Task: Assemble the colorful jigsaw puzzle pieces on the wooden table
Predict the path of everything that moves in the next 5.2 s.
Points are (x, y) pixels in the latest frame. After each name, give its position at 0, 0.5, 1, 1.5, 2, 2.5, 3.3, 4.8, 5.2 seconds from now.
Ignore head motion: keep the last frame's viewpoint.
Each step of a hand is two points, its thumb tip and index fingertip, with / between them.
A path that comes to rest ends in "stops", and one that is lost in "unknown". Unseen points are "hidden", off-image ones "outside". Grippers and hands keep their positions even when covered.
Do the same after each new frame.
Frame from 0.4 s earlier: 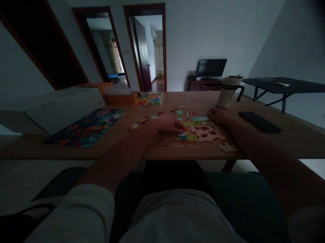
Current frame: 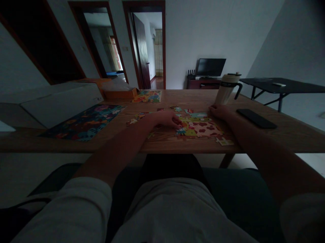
red and white striped puzzle piece: hidden hidden hidden (140, 116) (140, 116) (137, 115) hidden (152, 108) (162, 118)
left hand: (179, 129)/(182, 125) (175, 132)/(180, 125) (176, 128)/(180, 125) (143, 109)/(142, 106) (140, 120)/(135, 118) (140, 116)/(136, 114) unknown
right hand: (209, 108)/(209, 109) (204, 110)/(204, 110) (197, 112)/(199, 112) (200, 112)/(201, 113) (202, 111)/(202, 113) stops

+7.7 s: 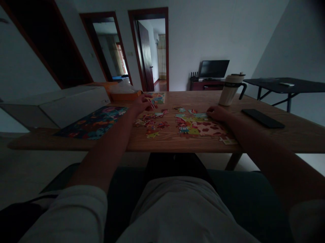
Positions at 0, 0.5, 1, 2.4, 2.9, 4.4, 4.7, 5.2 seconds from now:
red and white striped puzzle piece: (152, 104) (148, 114) hidden hidden hidden hidden hidden hidden
red puzzle piece with white markings: (162, 125) (162, 125) (165, 122) (174, 119) (165, 119) (146, 114) (148, 114) hidden
left hand: (153, 103)/(153, 98) (152, 114)/(152, 110) (164, 129)/(169, 118) (171, 124)/(178, 125) (164, 126)/(169, 120) (148, 119)/(148, 113) (150, 119)/(149, 112) (152, 129)/(153, 123)

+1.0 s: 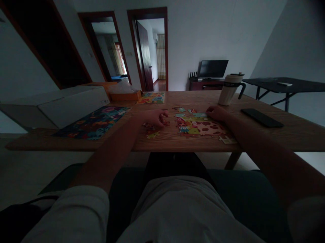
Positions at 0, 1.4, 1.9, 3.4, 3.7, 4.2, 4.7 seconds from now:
red puzzle piece with white markings: (165, 122) (174, 119) (164, 119) (146, 114) (147, 114) hidden hidden
left hand: (164, 128)/(168, 118) (171, 124)/(178, 125) (164, 126)/(169, 120) (148, 119)/(147, 113) (149, 119)/(149, 112) (152, 129)/(153, 123) (155, 128)/(154, 121)

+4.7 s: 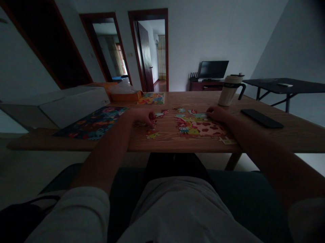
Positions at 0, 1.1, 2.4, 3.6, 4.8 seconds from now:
red and pink puzzle piece: (152, 124) (172, 120) stops
left hand: (155, 128)/(154, 121) (177, 123)/(178, 121) (171, 125)/(172, 117) (171, 124)/(174, 121) (169, 124)/(174, 116)
right hand: (207, 114)/(206, 114) (207, 114)/(206, 115) (208, 113)/(207, 114) (206, 113)/(204, 112) (179, 130)/(174, 120)

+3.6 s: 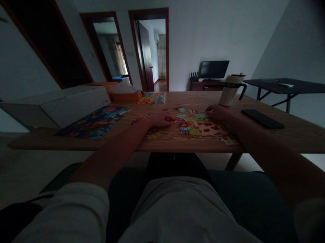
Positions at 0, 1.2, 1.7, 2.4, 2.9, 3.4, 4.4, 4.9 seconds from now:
red and pink puzzle piece: (171, 119) (173, 118) (171, 120) (151, 104) (151, 106) hidden hidden hidden
dark red puzzle piece: hidden hidden hidden hidden hidden (143, 118) (143, 113) (152, 106)
left hand: (171, 124)/(175, 121) (169, 123)/(174, 116) (169, 119)/(173, 115) (148, 105)/(149, 100) (150, 105)/(149, 102) unknown
right hand: (207, 113)/(205, 113) (180, 130)/(175, 120) (180, 126)/(175, 124) stops

